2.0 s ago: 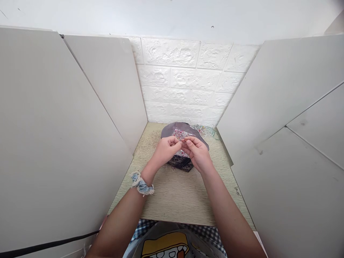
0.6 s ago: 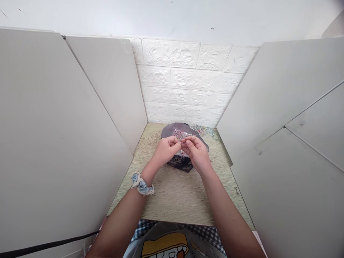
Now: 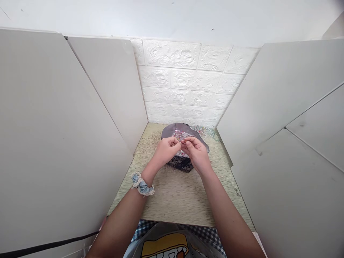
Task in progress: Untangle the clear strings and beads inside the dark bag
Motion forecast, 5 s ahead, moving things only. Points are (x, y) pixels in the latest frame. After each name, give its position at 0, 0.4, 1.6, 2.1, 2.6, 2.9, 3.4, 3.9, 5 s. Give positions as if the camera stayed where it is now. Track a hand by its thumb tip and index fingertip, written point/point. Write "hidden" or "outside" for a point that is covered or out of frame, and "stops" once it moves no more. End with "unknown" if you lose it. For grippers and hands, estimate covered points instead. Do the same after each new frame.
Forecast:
left hand: (182, 144)/(178, 149) (184, 143)/(183, 149) (179, 144)/(179, 148) (180, 140)/(179, 150) (183, 141)/(184, 143) (184, 143)/(184, 145) (185, 144)/(184, 148) (186, 144)/(185, 149) (186, 144)/(187, 148)

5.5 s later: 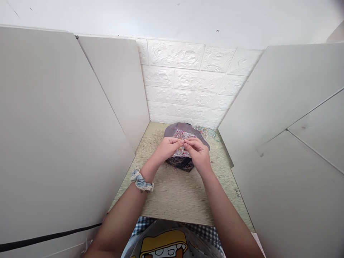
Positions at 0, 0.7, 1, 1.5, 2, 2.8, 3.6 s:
clear string with beads: (184, 142) (185, 142) (184, 140) (183, 139) (177, 139) hidden (166, 147)
left hand: (186, 141)/(183, 149) (187, 141)/(182, 149) (182, 135)/(186, 145) (183, 137)/(184, 142) (174, 131)/(176, 137) unknown
right hand: (184, 145)/(183, 143) (187, 143)/(187, 147) (187, 143)/(187, 146) (190, 142)/(186, 142) (189, 148)/(185, 149) (206, 136)/(211, 132) (197, 141)/(195, 131)

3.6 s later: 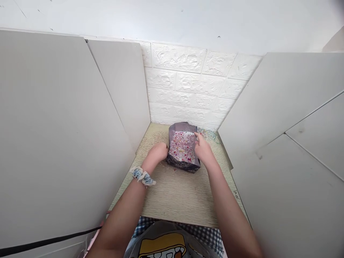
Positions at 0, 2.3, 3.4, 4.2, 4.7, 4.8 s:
clear string with beads: (167, 148) (170, 134) (172, 134) (167, 134) stops
left hand: (169, 151)/(167, 155) (169, 131)/(171, 136) (172, 134)/(173, 139) (168, 134)/(164, 138) stops
right hand: (197, 142)/(196, 133) (180, 153)/(174, 150) (180, 144)/(174, 144) (181, 145)/(177, 146) unknown

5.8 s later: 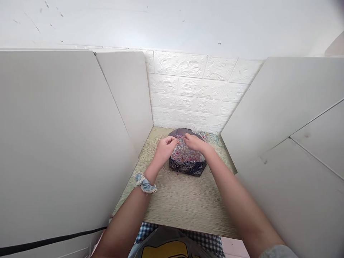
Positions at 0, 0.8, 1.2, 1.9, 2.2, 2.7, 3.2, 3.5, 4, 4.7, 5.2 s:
clear string with beads: (178, 140) (187, 145) (187, 145) (188, 145) (188, 145) (186, 145) (185, 142) (181, 143) (177, 141) stops
left hand: (176, 141)/(178, 145) (188, 145)/(189, 149) (188, 145)/(190, 149) (189, 145)/(189, 148) (189, 146)/(190, 150) (188, 145)/(187, 150) (185, 144)/(186, 150) (180, 142)/(182, 146) (177, 140)/(175, 144) (178, 141)/(178, 144) (178, 141)/(178, 145)
right hand: (184, 141)/(184, 143) (192, 144)/(190, 144) (192, 145)/(192, 144) (190, 145)/(189, 145) (188, 146)/(188, 146) (188, 145)/(186, 148) (190, 138)/(187, 140) (182, 147)/(180, 150) (182, 156)/(179, 157) (183, 154)/(181, 158) (179, 154)/(177, 155)

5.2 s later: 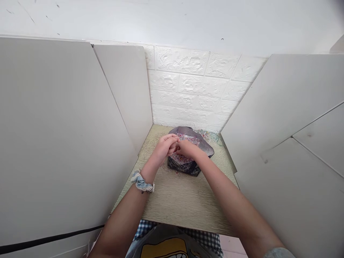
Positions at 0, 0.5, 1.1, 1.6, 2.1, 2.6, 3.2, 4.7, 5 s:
clear string with beads: (178, 139) (179, 140) (185, 144) stops
left hand: (178, 139)/(178, 143) (178, 141)/(179, 144) (184, 144)/(184, 148) (188, 145)/(188, 150) (186, 146)/(187, 150) stops
right hand: (178, 153)/(176, 153) (177, 152)/(176, 152) (191, 142)/(191, 142) (192, 144)/(190, 143) (192, 144)/(189, 143) stops

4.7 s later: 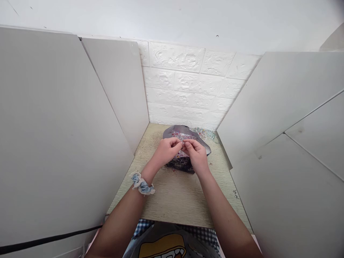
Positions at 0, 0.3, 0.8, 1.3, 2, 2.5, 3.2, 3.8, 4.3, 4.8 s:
clear string with beads: (183, 143) (183, 143) (183, 142) (183, 144) (182, 144) (183, 143) (182, 143) (184, 142) (180, 140) (176, 143)
left hand: (183, 144)/(182, 150) (182, 143)/(182, 150) (183, 143)/(183, 150) (184, 143)/(183, 149) (184, 142)/(182, 147) (183, 140)/(180, 146) (184, 142)/(183, 145) (185, 142)/(183, 147) (175, 135)/(175, 139) (173, 134)/(174, 138)
right hand: (186, 143)/(183, 142) (185, 143)/(183, 142) (185, 144)/(183, 143) (184, 146)/(183, 148) (185, 146)/(185, 149) (185, 145)/(183, 146) (183, 145)/(180, 147) (187, 144)/(185, 141) (188, 142)/(186, 140) (177, 150)/(175, 153)

